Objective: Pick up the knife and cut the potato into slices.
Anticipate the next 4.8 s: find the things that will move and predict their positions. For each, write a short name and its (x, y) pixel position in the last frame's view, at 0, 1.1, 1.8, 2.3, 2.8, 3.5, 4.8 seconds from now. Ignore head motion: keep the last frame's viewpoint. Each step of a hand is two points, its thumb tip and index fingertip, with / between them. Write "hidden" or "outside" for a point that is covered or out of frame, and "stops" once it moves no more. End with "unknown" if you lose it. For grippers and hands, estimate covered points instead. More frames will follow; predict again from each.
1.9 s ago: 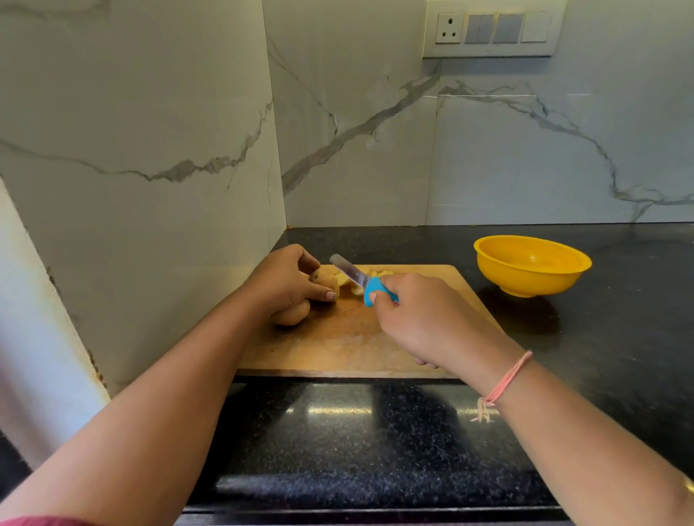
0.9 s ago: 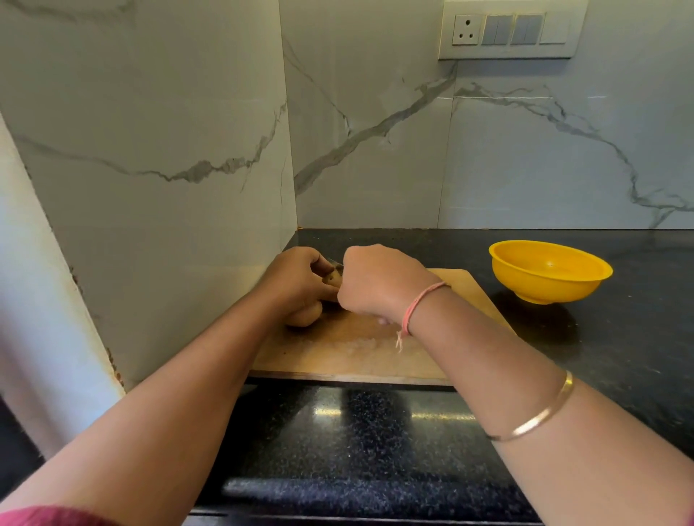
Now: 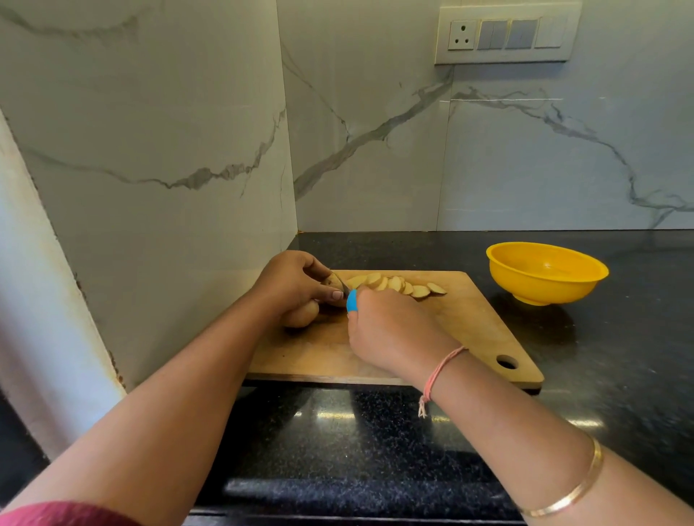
blue-handled knife: (352, 300) (360, 310) (379, 313) (363, 307) (373, 302) (386, 300) (360, 295)
left hand: (340, 291)/(331, 271) (344, 294)/(331, 274) (340, 289)/(326, 272) (337, 286)/(318, 271) (333, 285)/(317, 270) (341, 296)/(337, 271) (340, 296)/(330, 276)
right hand: (346, 314)/(350, 301) (357, 320)/(357, 307) (377, 311)/(375, 298) (365, 311)/(366, 305) (371, 303)/(372, 296) (387, 303)/(393, 304) (359, 301)/(366, 297)

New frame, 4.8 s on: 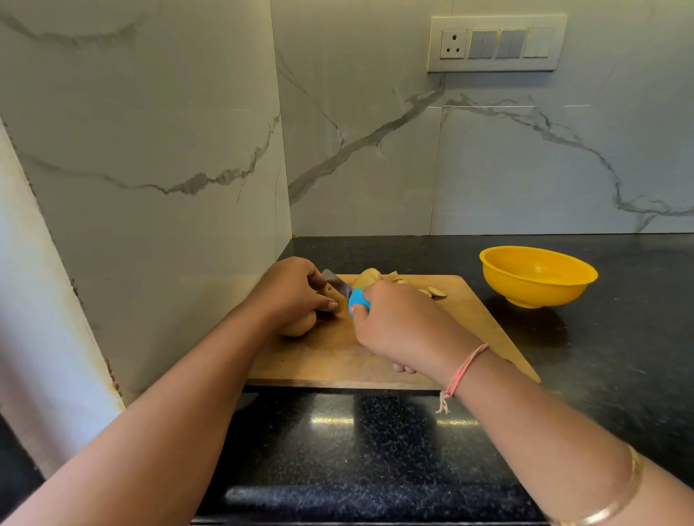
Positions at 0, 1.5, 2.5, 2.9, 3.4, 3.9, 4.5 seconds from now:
blue-handled knife: (357, 299) (391, 326) (383, 335) (396, 314) (388, 331) (374, 332) (375, 336)
left hand: (336, 300)/(326, 281) (341, 299)/(339, 290) (347, 296)/(336, 294) (338, 299)/(333, 292) (345, 299)/(323, 297) (350, 295)/(325, 299) (355, 293)/(326, 296)
right hand: (356, 306)/(362, 301) (378, 315)/(392, 341) (369, 326)/(385, 359) (371, 305)/(395, 333) (366, 311)/(374, 321) (358, 314)/(365, 337) (359, 317)/(365, 331)

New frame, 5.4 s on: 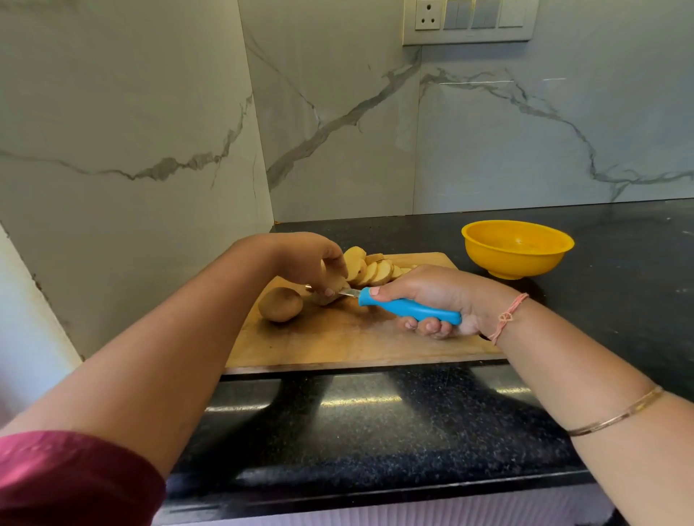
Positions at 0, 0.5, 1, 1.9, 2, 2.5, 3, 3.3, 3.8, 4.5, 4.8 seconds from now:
blue-handled knife: (388, 303) (391, 309) (371, 313) (387, 296) (395, 300) (381, 315) (380, 324) (373, 324) (374, 325) (415, 272) (445, 272)
partly cut potato: (329, 291) (323, 293) (323, 293) (323, 289) (323, 290) (319, 289) (317, 292) (316, 291) (315, 292) (314, 289) (320, 289)
left hand: (333, 291)/(347, 276) (337, 279)/(334, 277) (338, 275)/(325, 276) (327, 283)/(328, 272) (327, 282)/(325, 274) (331, 282)/(310, 280) (330, 282)/(304, 282) (331, 280)/(302, 279) (330, 277)/(299, 281) (315, 272)/(303, 265) (331, 298)/(317, 277)
right hand: (367, 291)/(377, 303) (372, 296)/(380, 302) (351, 299)/(359, 302) (370, 288)/(381, 295) (378, 291)/(386, 298) (365, 303)/(373, 303) (366, 313)/(374, 312) (358, 308)/(367, 315) (357, 311)/(366, 317) (400, 261)/(400, 277) (431, 262)/(437, 281)

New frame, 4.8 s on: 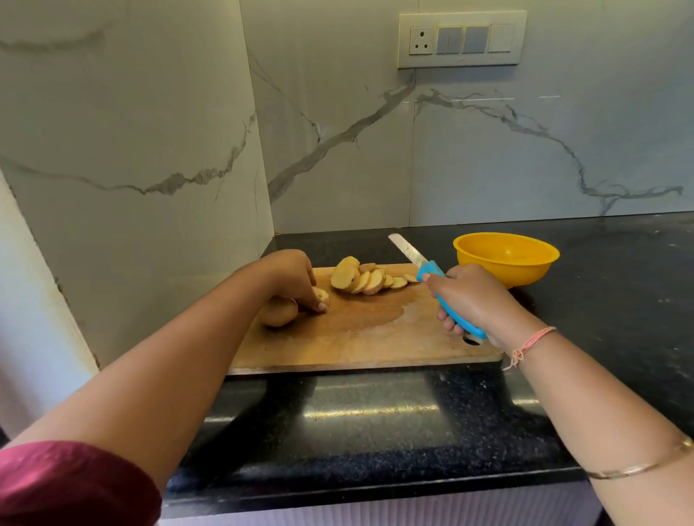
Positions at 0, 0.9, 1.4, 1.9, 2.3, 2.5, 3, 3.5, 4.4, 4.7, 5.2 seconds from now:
blue-handled knife: (435, 281) (443, 286) (361, 283) (336, 301) (330, 307) (328, 307) (324, 302) (314, 291) (353, 321) (342, 298) (329, 307)
partly cut potato: (317, 297) (420, 297) (412, 297) (403, 297) stops
round brown potato: (278, 311) (278, 311) (282, 308) (290, 297) stops
left hand: (327, 306)/(314, 286) (425, 296)/(400, 273) (300, 317)/(292, 289) (305, 307)/(295, 273) (300, 302)/(288, 270) (302, 304)/(285, 274) (304, 304)/(287, 279) (304, 304)/(287, 284) (300, 301)/(285, 277) (302, 302)/(294, 274) (301, 296)/(287, 271)
right hand: (422, 272)/(428, 290) (432, 274)/(435, 292) (354, 291)/(364, 302) (332, 305)/(337, 312) (324, 306)/(327, 305) (321, 305)/(323, 298) (319, 309)/(326, 313) (313, 300)/(314, 288) (348, 330)/(349, 320) (336, 299)/(338, 302) (323, 305)/(325, 295)

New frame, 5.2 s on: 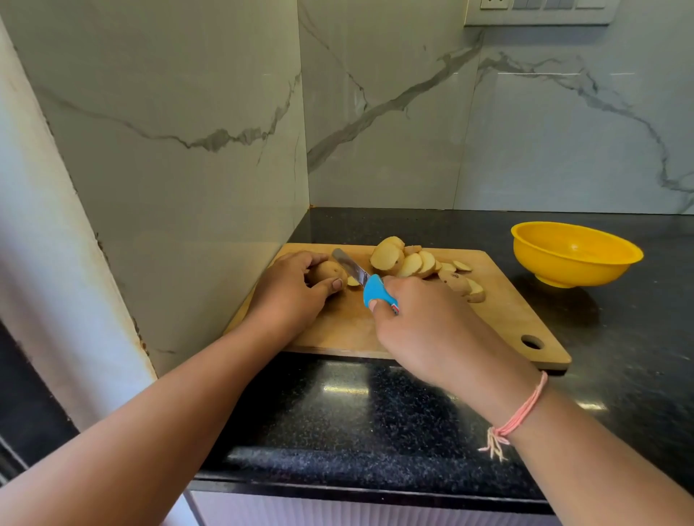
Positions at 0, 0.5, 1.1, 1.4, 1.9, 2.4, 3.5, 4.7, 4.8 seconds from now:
blue-handled knife: (374, 290) (351, 270) (368, 305) (402, 310) (370, 288) (342, 258) (379, 277) (375, 317) (388, 320)
left hand: (341, 274)/(327, 246) (337, 277)/(329, 252) (341, 274)/(326, 249) (336, 275)/(322, 249) (336, 277)/(321, 247) (339, 279)/(324, 257) (330, 274)/(317, 246) (335, 277)/(317, 259) (335, 278)/(317, 258)
right hand: (370, 288)/(369, 276) (349, 280)/(355, 279) (368, 322)/(367, 299) (404, 319)/(398, 302) (362, 296)/(364, 291) (354, 268)/(362, 281) (375, 283)/(377, 283) (370, 333)/(372, 313) (381, 330)/(381, 304)

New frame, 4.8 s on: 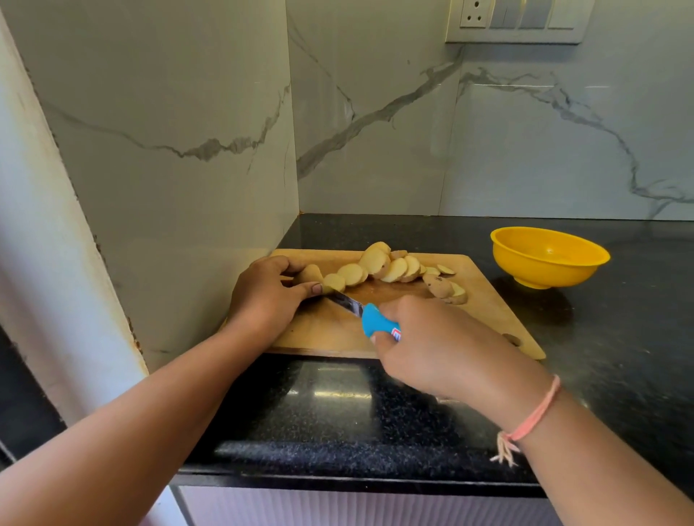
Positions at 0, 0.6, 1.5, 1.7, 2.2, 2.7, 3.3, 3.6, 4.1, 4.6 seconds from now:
blue-handled knife: (373, 319) (346, 294) (347, 320) (350, 320) (347, 307) (363, 284) (338, 286) (330, 286) (361, 299) (360, 303)
right hand: (365, 328)/(367, 304) (338, 309)/(345, 300) (340, 338)/(344, 324) (344, 337)/(349, 328) (344, 316)/(346, 307) (357, 285)/(359, 281) (330, 291)/(343, 295) (328, 294)/(335, 293) (357, 307)/(359, 292) (361, 313)/(361, 299)

